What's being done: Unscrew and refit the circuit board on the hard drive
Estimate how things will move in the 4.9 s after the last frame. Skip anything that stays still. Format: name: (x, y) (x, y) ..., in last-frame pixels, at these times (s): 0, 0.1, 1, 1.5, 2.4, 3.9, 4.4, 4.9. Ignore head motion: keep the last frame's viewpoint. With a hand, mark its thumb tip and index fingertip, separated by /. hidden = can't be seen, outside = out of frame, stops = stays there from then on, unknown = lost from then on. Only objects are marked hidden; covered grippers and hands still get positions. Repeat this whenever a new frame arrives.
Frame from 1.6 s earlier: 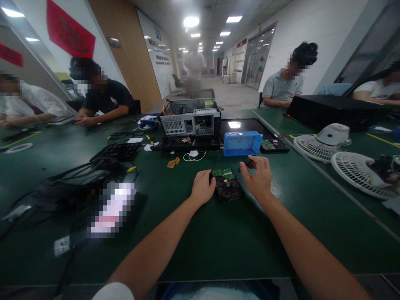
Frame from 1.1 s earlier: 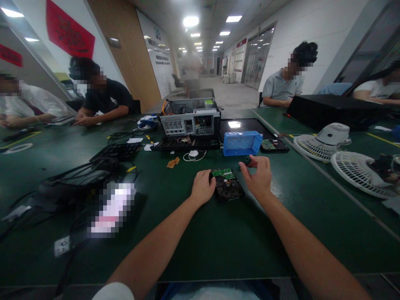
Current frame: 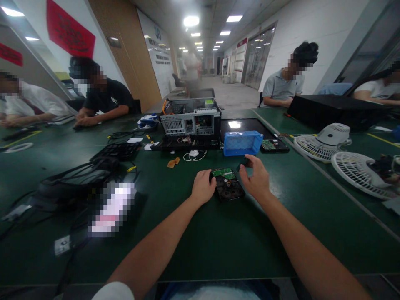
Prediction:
dark green-handled screwdriver: (244, 163) (244, 164) (243, 162) (247, 163) (255, 166) (281, 221) (278, 215) (228, 189)
left hand: (214, 177)/(213, 170) (214, 176)/(213, 170) (214, 177)/(213, 170) (214, 177)/(213, 170) (214, 177)/(212, 169) (213, 176)/(211, 169) (216, 176)/(217, 170) (231, 184)/(235, 190)
right hand: (242, 166)/(246, 155) (241, 166)/(246, 156) (240, 166)/(246, 153) (241, 165)/(252, 153) (249, 162)/(255, 162) (288, 220)/(283, 225) (284, 212)/(280, 220) (236, 193)/(232, 195)

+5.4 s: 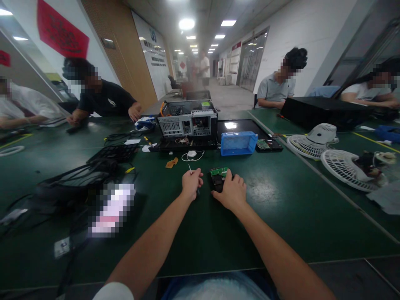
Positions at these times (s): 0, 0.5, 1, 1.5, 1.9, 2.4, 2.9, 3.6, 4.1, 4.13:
black hard drive: (219, 182) (224, 178) (232, 185) (249, 182) (286, 168) (290, 167) (289, 165) (235, 186) (219, 186) (218, 186)
green circuit board: (219, 172) (222, 167) (229, 170) (243, 167) (277, 158) (276, 157) (263, 169) stops
dark green-handled screwdriver: (196, 185) (208, 190) (210, 195) (205, 187) (205, 188) (205, 189) (205, 191) (202, 182) (200, 176) (199, 176)
left hand: (200, 167)/(200, 173) (216, 170)/(216, 179) (218, 171)/(216, 183) (216, 174)/(213, 173) (213, 179)/(214, 174) (213, 180)/(215, 173) (215, 182)/(216, 173) (211, 184)/(212, 183) (208, 175)/(203, 182) (207, 174)/(203, 181)
right hand: (215, 191)/(229, 170) (218, 184)/(234, 167) (246, 173)/(223, 177) (261, 169)/(239, 173) (293, 157)/(282, 163) (294, 156)/(285, 161) (292, 158)/(286, 158) (242, 181)/(240, 181) (219, 200)/(219, 206) (218, 201)/(218, 207)

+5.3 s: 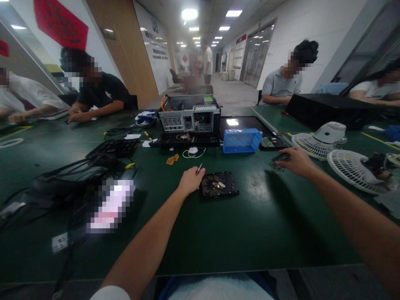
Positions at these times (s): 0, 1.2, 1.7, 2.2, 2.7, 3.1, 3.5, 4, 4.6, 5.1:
green circuit board: (278, 163) (278, 156) (244, 164) (247, 171) (250, 173) (247, 173) (241, 171) (239, 171) (235, 176) (237, 175)
left hand: (205, 169)/(202, 176) (205, 169)/(202, 175) (204, 173)/(204, 175) (205, 174)/(204, 173) (204, 172)/(204, 172) (205, 172)/(204, 173) (204, 170)/(203, 173) (204, 170)/(204, 173) (205, 171)/(204, 173) (212, 180)/(205, 167)
right hand: (277, 161)/(279, 152) (278, 154)/(291, 151) (245, 163)/(254, 157) (248, 162)/(250, 158) (248, 167)/(248, 162) (246, 167)/(244, 163) (243, 165)/(242, 163) (239, 170)/(240, 164) (235, 175)/(238, 167) (236, 174)/(238, 168)

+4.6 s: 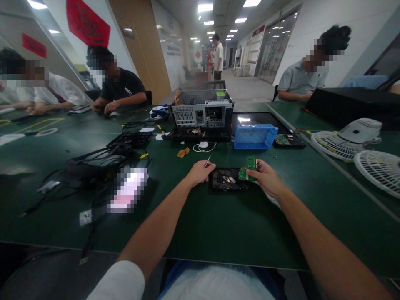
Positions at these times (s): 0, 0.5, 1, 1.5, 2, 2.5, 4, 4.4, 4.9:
green circuit board: (248, 170) (249, 170) (252, 168) (247, 168) (244, 171) (238, 175) (240, 178) stops
dark green-handled screwdriver: (206, 164) (210, 164) (219, 163) (229, 161) (240, 160) (235, 159) (237, 160) stops
left hand: (215, 165)/(214, 168) (222, 174)/(215, 162) (223, 195)/(223, 162) (220, 190)/(220, 161) (245, 172)/(244, 162) (243, 170)/(239, 168) (239, 177)/(237, 175) stops
right hand: (246, 171)/(250, 163) (247, 170)/(249, 164) (251, 166)/(253, 162) (251, 167)/(252, 162) (248, 172)/(248, 167) (247, 175)/(246, 170) (245, 176)/(246, 173) (245, 178)/(248, 174) (242, 176)/(243, 166)

